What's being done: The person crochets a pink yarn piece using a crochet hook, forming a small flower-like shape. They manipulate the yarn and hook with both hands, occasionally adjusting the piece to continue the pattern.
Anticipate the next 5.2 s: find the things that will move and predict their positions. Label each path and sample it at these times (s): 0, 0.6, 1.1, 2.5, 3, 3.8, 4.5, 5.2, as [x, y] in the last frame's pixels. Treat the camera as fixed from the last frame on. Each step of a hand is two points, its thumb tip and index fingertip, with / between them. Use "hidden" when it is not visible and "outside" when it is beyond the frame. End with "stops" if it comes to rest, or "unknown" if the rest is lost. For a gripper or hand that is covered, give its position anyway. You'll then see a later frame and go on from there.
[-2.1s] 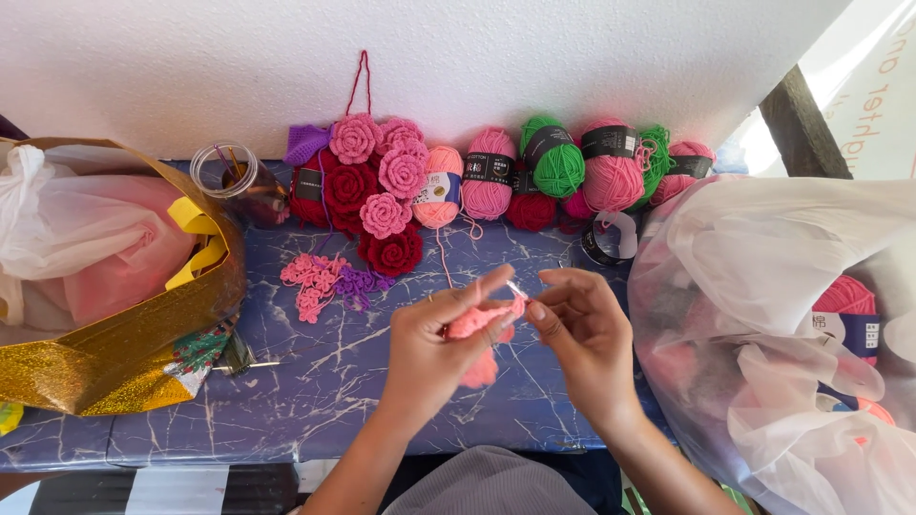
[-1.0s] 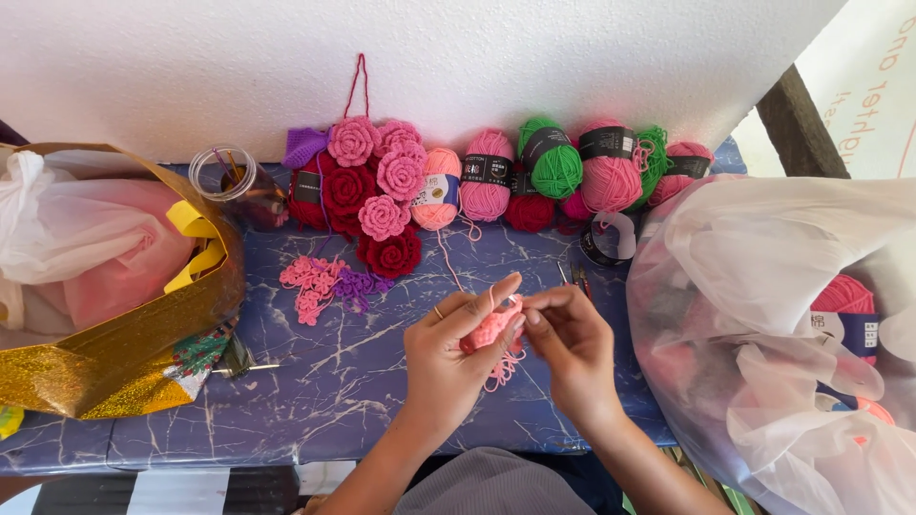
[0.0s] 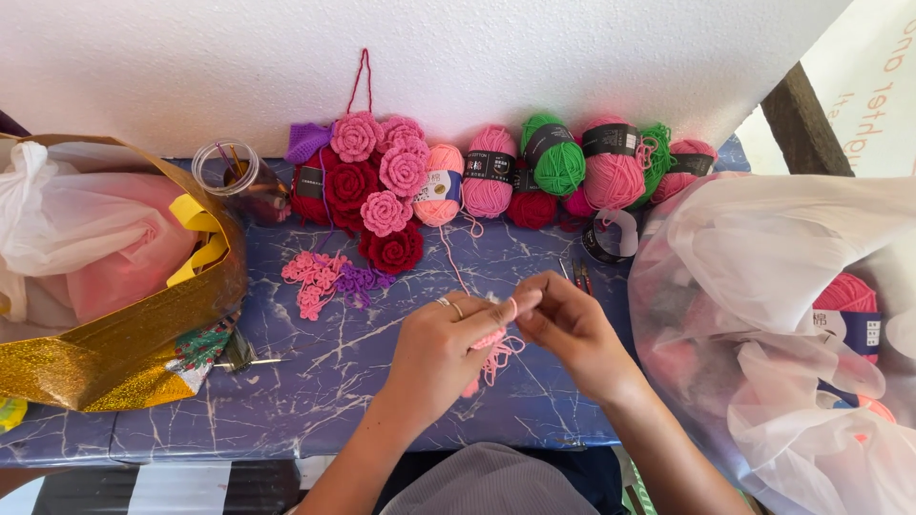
pink crochet piece: [484, 355] [497, 353] [469, 343] [486, 320] [490, 334] [483, 337] [510, 347] [502, 337]
red-handled crochet hook: hidden hidden [538, 307] [533, 301] [517, 304] [544, 306] [518, 308] [517, 301]
left hand: [494, 328]/[521, 306] [509, 329]/[527, 323] [490, 313]/[484, 278] [489, 309]/[481, 265] [507, 323]/[511, 283] [494, 316]/[482, 273] [513, 334]/[504, 284] [508, 315]/[499, 273]
right hand: [518, 308]/[508, 307] [526, 318]/[510, 288] [544, 310]/[535, 293] [538, 301]/[512, 285] [523, 307]/[521, 300] [533, 308]/[541, 280] [528, 309]/[505, 297] [533, 310]/[521, 309]

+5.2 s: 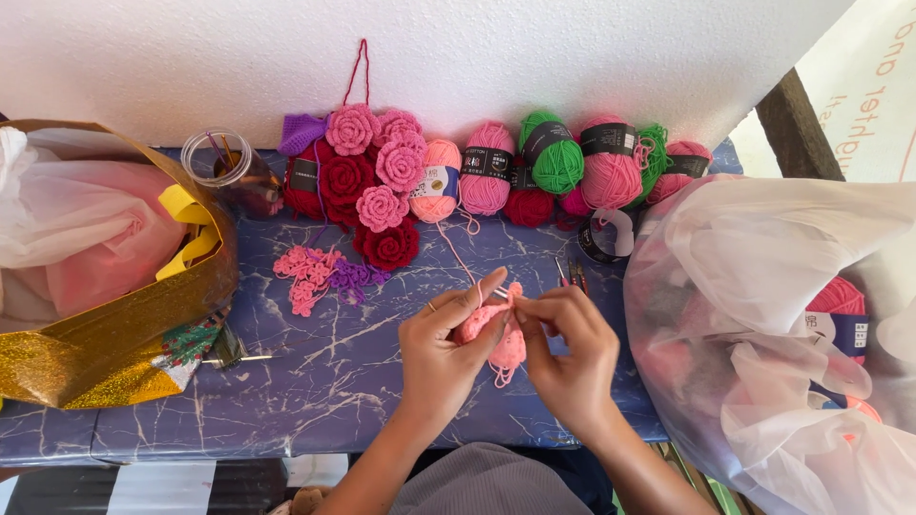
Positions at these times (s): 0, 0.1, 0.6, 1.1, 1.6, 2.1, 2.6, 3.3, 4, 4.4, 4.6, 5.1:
pink crochet piece: [497, 335] [494, 347] [491, 331] [503, 358] [476, 348] [485, 365] [473, 346] [485, 354] [477, 346] [487, 350] stops
red-handled crochet hook: [512, 299] [516, 304] [520, 313] [526, 313] [533, 313] [521, 335] [498, 309] [479, 284] [492, 290] [486, 284] [478, 285] [475, 285]
left hand: [503, 313]/[495, 271] [507, 320]/[501, 280] [476, 318]/[493, 278] [506, 322]/[528, 306] [494, 330]/[488, 282] [507, 336]/[506, 279] [478, 310]/[482, 299] [438, 315]/[443, 301] [456, 325]/[456, 317] [449, 317]/[454, 304] [443, 317]/[446, 304] [442, 318]/[444, 304]
right hand: [528, 308]/[517, 307] [523, 314]/[526, 315] [534, 319]/[503, 302] [520, 319]/[508, 313] [533, 312]/[516, 308] [525, 340]/[502, 325] [512, 345]/[507, 315] [537, 332]/[501, 331] [520, 327]/[512, 356] [543, 317]/[498, 321] [531, 346]/[499, 330] [525, 356]/[499, 336]

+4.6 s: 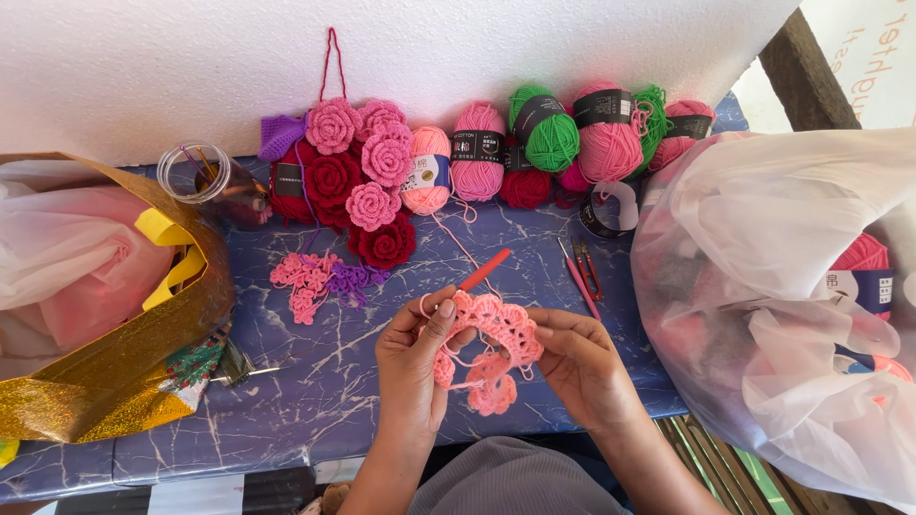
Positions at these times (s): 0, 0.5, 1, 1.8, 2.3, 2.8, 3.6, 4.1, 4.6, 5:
pink crochet piece: [492, 340] [492, 340] [491, 339] [490, 346] [480, 353] [478, 341] [503, 345] [477, 334] [499, 331] [477, 318]
red-handled crochet hook: [479, 275] [476, 274] [476, 276] [488, 281] [526, 314] [507, 313] [516, 306] [543, 307] [524, 296] [536, 308]
left hand: [448, 310]/[449, 296] [447, 311]/[447, 296] [448, 312]/[448, 298] [477, 326]/[476, 308] [501, 327]/[490, 276] [491, 315]/[479, 251] [493, 315]/[515, 275] [491, 304]/[487, 263] [508, 309]/[506, 290] [502, 307]/[488, 255]
right hand: [538, 331]/[504, 318] [533, 342]/[505, 323] [531, 338]/[506, 324] [544, 319]/[515, 311] [538, 322]/[508, 302] [511, 322]/[486, 287] [517, 315]/[492, 283] [553, 308]/[518, 305] [538, 296]/[518, 273] [525, 314]/[497, 285]

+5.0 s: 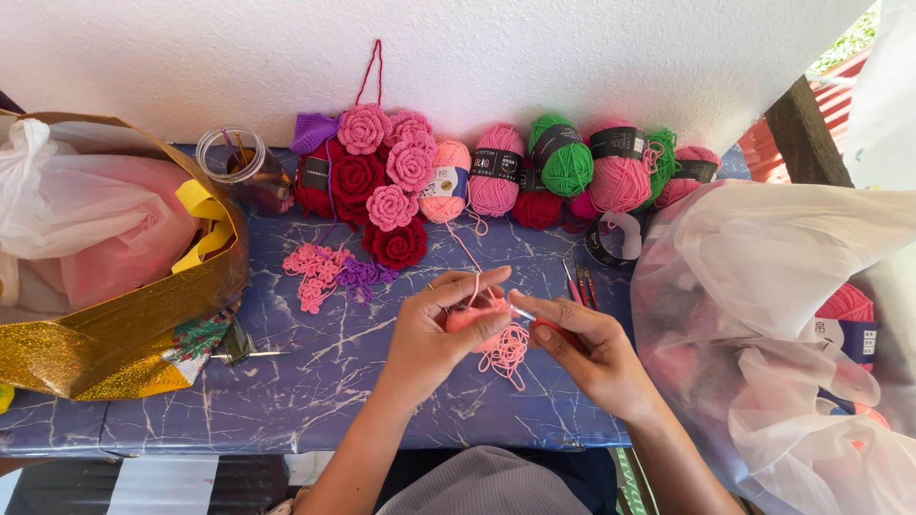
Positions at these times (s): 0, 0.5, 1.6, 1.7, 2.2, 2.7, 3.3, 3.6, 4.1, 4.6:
pink crochet piece: [487, 328] [500, 339] [491, 343] [489, 342] [493, 343] [506, 322] [498, 340] [491, 339] [498, 334] [494, 316]
red-handled crochet hook: [545, 325] [528, 307] [555, 312] [560, 313] [546, 316] [523, 302] [524, 321] [547, 303] [554, 308] [545, 302]
left hand: [512, 320]/[504, 269] [519, 316]/[512, 276] [501, 315]/[496, 272] [490, 312]/[492, 278] [508, 313]/[501, 265] [508, 304]/[510, 265] [515, 320]/[522, 322] [498, 303]/[491, 264] [505, 313]/[502, 268] [506, 310]/[501, 268]
right hand: [534, 329]/[510, 298] [534, 314]/[540, 299] [550, 314]/[556, 287] [554, 317]/[547, 290] [548, 317]/[528, 309] [551, 308]/[520, 299] [524, 324]/[510, 310] [546, 307]/[543, 299] [544, 314]/[560, 278] [551, 310]/[536, 287]

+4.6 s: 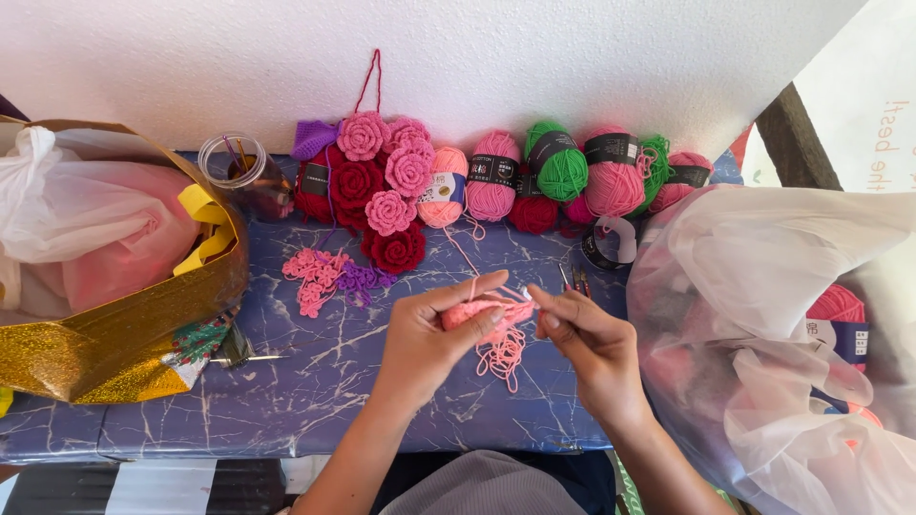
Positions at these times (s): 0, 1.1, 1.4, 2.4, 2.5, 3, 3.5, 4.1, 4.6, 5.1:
pink crochet piece: [491, 322] [487, 336] [493, 338] [503, 341] [498, 333] [500, 330] [474, 316] [483, 341] [490, 329] [489, 320]
red-handled crochet hook: [541, 308] [536, 307] [532, 302] [527, 304] [542, 301] [519, 293] [534, 311] [552, 307] [539, 302] [532, 293]
left hand: [502, 315]/[498, 274] [517, 313]/[516, 277] [523, 317]/[513, 272] [520, 337]/[537, 298] [512, 324]/[511, 279] [527, 320]/[522, 283] [509, 311]/[502, 271] [498, 301]/[485, 253] [506, 315]/[506, 278] [512, 319]/[520, 277]
right hand: [547, 316]/[532, 293] [542, 314]/[521, 294] [539, 309]/[544, 302] [544, 315]/[522, 286] [553, 315]/[542, 282] [531, 313]/[528, 312] [535, 317]/[512, 293] [540, 307]/[547, 292] [539, 312]/[555, 275] [541, 304]/[525, 279]

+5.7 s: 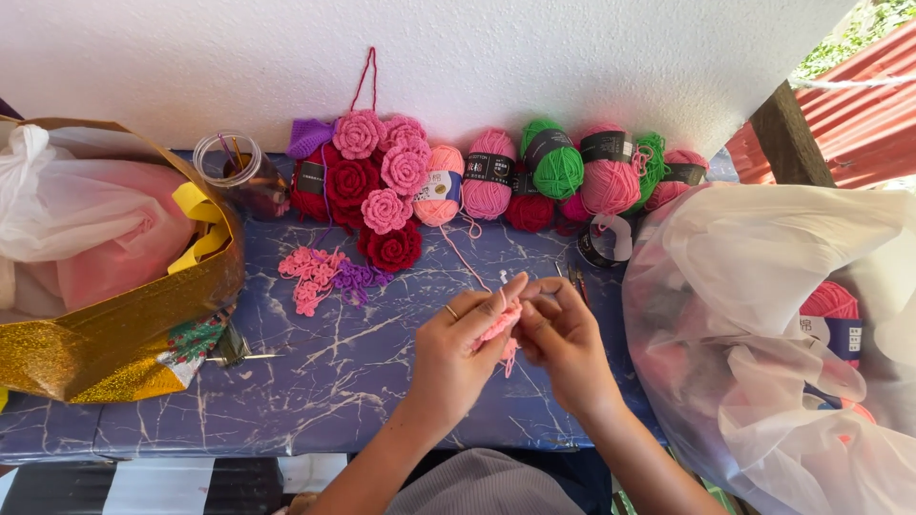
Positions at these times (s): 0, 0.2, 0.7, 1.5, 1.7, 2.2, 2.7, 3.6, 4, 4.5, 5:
pink crochet piece: [499, 325] [481, 324] [499, 348] [485, 332] [467, 353] [486, 351] [501, 335] [469, 351] [488, 331] [481, 330] [473, 361]
red-handled crochet hook: [510, 290] [535, 304] [542, 305] [552, 307] [545, 310] [549, 317] [521, 305] [547, 314] [524, 304] [524, 311] [527, 323]
left hand: [515, 317]/[523, 280] [473, 298]/[467, 260] [510, 323]/[530, 310] [500, 317]/[502, 297] [492, 315]/[493, 281] [493, 310]/[492, 275] [506, 319]/[503, 283] [489, 306]/[479, 272] [505, 322]/[503, 275] [509, 335]/[506, 284] [497, 313]/[501, 279]
right hand: [525, 307]/[522, 297] [532, 306]/[515, 279] [521, 316]/[506, 307] [540, 313]/[552, 285] [551, 314]/[536, 288] [557, 314]/[519, 317] [529, 308]/[515, 273] [539, 312]/[535, 297] [528, 311]/[536, 275] [534, 316]/[517, 290] [550, 320]/[523, 325]

